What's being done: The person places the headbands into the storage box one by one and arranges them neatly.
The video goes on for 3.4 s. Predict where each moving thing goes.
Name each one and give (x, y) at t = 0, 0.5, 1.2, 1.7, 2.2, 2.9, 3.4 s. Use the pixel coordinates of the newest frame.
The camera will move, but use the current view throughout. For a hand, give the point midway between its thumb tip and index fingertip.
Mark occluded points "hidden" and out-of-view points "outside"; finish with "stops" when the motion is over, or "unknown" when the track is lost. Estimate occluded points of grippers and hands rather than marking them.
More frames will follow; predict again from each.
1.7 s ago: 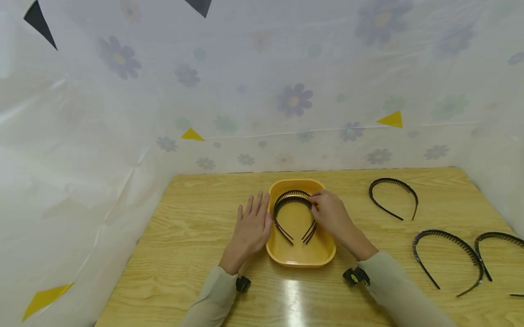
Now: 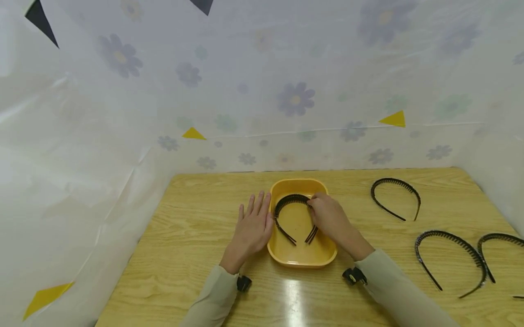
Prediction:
right hand: (312, 207) (312, 207) (310, 206) (312, 200) (323, 203) (358, 213) (394, 224)

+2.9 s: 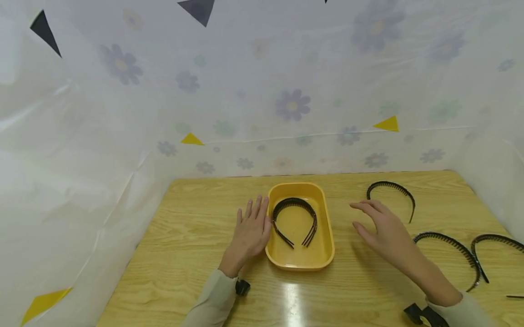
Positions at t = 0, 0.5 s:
right hand: (354, 215) (389, 225)

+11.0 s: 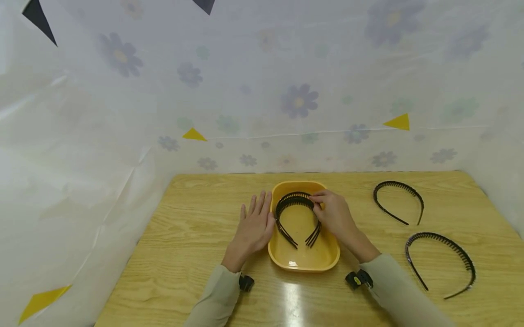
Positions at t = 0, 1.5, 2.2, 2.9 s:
right hand: (314, 202) (314, 207) (315, 207) (334, 206)

